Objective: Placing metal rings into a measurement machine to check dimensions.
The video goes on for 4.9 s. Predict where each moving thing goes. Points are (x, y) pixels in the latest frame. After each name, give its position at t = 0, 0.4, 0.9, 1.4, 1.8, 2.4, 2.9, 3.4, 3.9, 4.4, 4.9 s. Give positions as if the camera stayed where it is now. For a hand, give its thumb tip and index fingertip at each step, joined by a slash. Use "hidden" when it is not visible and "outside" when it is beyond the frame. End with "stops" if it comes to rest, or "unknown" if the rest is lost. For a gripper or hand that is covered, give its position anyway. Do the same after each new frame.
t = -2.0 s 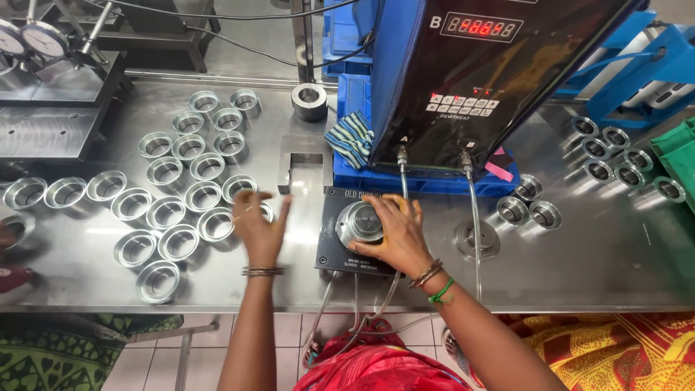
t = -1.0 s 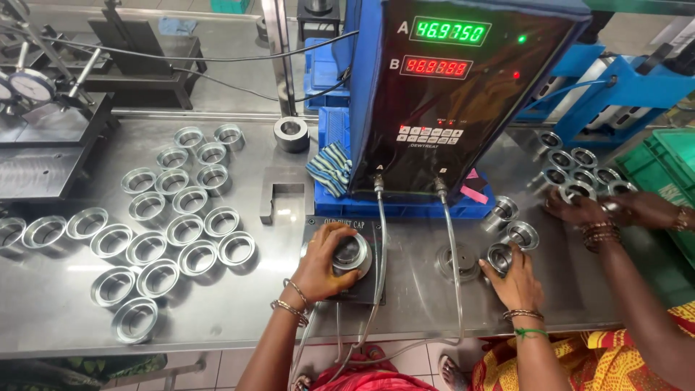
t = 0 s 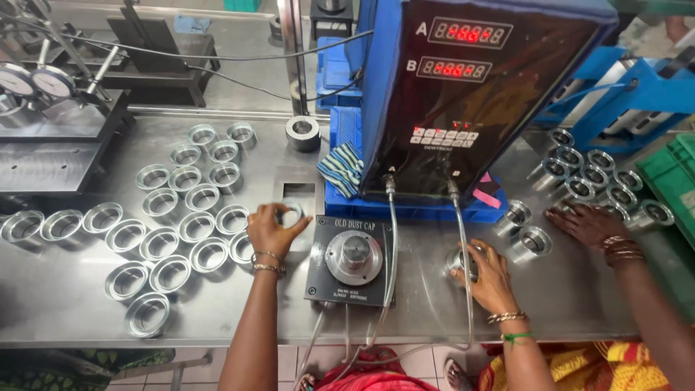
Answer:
shiny metal ring: (289, 215) (294, 224) (297, 197) (297, 200) (298, 223) (286, 235) (252, 230) stops
shiny metal ring: (465, 264) (465, 262) (367, 237) (356, 248) (354, 249) (354, 249) (354, 249) (354, 249) (361, 254) (302, 211) (298, 223)
shiny metal ring: (533, 241) (533, 241) (533, 241) (533, 241) (529, 238) (472, 260) (470, 257) (465, 253) (493, 243) (362, 249) (355, 249)
left hand: (311, 221)/(287, 214) (309, 240)/(300, 229) (307, 218)/(296, 205) (315, 223)/(299, 208) (311, 239)/(299, 229) (300, 248)/(279, 247) (271, 241)/(250, 240) (352, 249)/(338, 221) (376, 281)/(367, 231) (333, 230)/(299, 228) (315, 235)/(290, 237)
right hand: (452, 277)/(459, 245) (452, 262)/(474, 237) (352, 257)/(363, 214) (348, 260)/(357, 218) (501, 258)/(525, 244) (460, 263)/(483, 242) (463, 277)/(462, 241) (448, 260)/(469, 232) (469, 243)/(498, 219) (350, 265)/(361, 221) (350, 265)/(359, 225)

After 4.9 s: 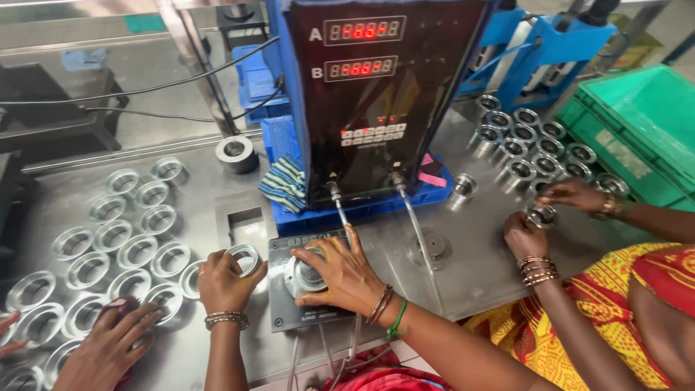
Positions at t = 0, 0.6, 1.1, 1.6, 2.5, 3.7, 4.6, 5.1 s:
shiny metal ring: (195, 279) (195, 279) (195, 279) (195, 279) (172, 304) (51, 370) stops
shiny metal ring: (241, 261) (247, 251) (244, 238) (239, 237) (219, 291) (87, 322) stops
shiny metal ring: (309, 269) (310, 276) (310, 276) (310, 276) (310, 276) (299, 264) (237, 265) (238, 242)
shiny metal ring: (463, 187) (463, 187) (469, 218) (448, 243) (434, 240) (377, 251) (300, 278) (305, 276)
left hand: (264, 267)/(237, 277) (260, 270)/(257, 258) (260, 256)/(246, 244) (261, 256)/(243, 248) (244, 293)/(221, 291) (321, 291)/(288, 277) (254, 283)/(232, 274) (249, 261)/(225, 247)
right hand: (302, 295)/(301, 250) (457, 223)/(470, 198) (456, 237)/(472, 222) (438, 243)/(458, 224) (416, 252)/(427, 221) (358, 275)/(365, 226) (293, 307)/(290, 257) (456, 276)/(469, 254)

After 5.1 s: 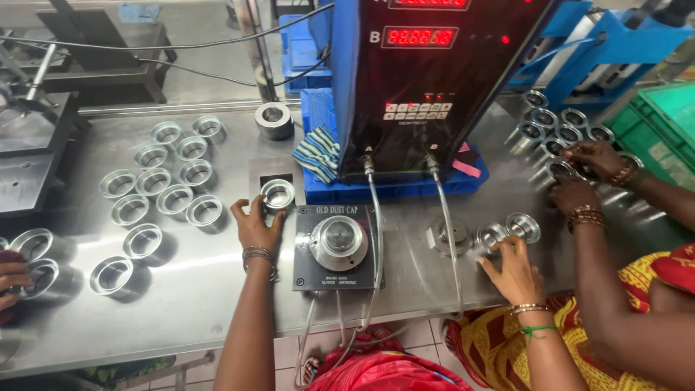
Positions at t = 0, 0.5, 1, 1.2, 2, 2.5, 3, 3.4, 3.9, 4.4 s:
shiny metal ring: (277, 194) (274, 222) (199, 254) stops
shiny metal ring: (340, 236) (340, 236) (340, 236) (340, 236) (343, 230) (265, 224) (276, 213) (276, 196) (276, 192) (236, 241)
shiny metal ring: (492, 237) (492, 238) (452, 229) (448, 230) (446, 232) (446, 231) (483, 209) (353, 231) (341, 233) (337, 235)
shiny metal ring: (522, 227) (522, 227) (522, 227) (522, 227) (522, 227) (522, 227) (522, 227) (522, 227) (522, 227) (511, 239)
left hand: (285, 214)/(264, 197) (294, 231)/(273, 232) (263, 237)/(248, 232) (311, 233)/(290, 217) (363, 254)/(342, 219) (287, 228)/(262, 229) (286, 232)/(269, 215) (285, 214)/(264, 197) (288, 213)/(271, 200) (261, 247)/(234, 247)
right hand: (481, 262)/(498, 243) (471, 242)/(497, 225) (439, 240)/(451, 209) (439, 253)/(440, 213) (431, 239)/(450, 211) (432, 239)/(451, 211) (454, 214)/(482, 189) (335, 252)/(346, 204) (333, 250)/(345, 204) (494, 247)/(508, 232)

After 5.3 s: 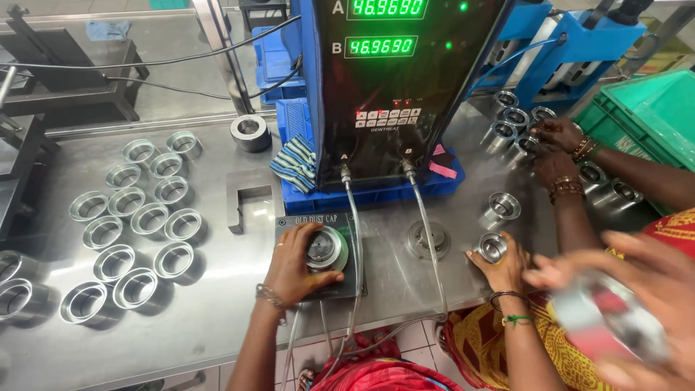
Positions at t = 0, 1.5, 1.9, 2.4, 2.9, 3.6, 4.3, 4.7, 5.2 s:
shiny metal ring: (323, 248) (229, 246) (227, 248) (228, 246) (233, 245) (262, 212) (265, 222) (217, 254) (213, 256)
shiny metal ring: (492, 248) (417, 230) (423, 229) (424, 228) (418, 233) (416, 232) (413, 234) (389, 235) (408, 228)
left hand: (342, 275)/(321, 226) (251, 251)/(227, 243) (249, 252)/(227, 242) (250, 252)/(228, 242) (252, 255)/(231, 242) (269, 232)/(253, 218) (282, 230)/(264, 227) (240, 258)/(220, 253) (232, 258)/(220, 251)
right hand: (466, 258)/(498, 233) (298, 262)/(318, 208) (305, 265)/(321, 213) (309, 272)/(316, 216) (308, 268)/(313, 224) (313, 269)/(307, 229) (305, 269)/(304, 231) (286, 211)/(280, 160) (311, 264)/(308, 220)

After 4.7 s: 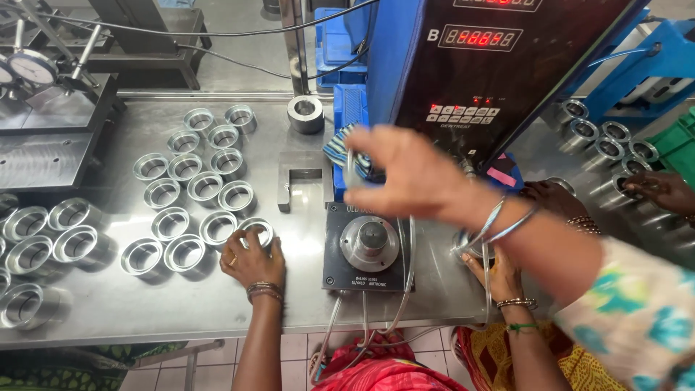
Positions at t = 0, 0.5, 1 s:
right hand: (352, 203)/(351, 151) (360, 259)/(360, 214) (352, 256)/(361, 211)

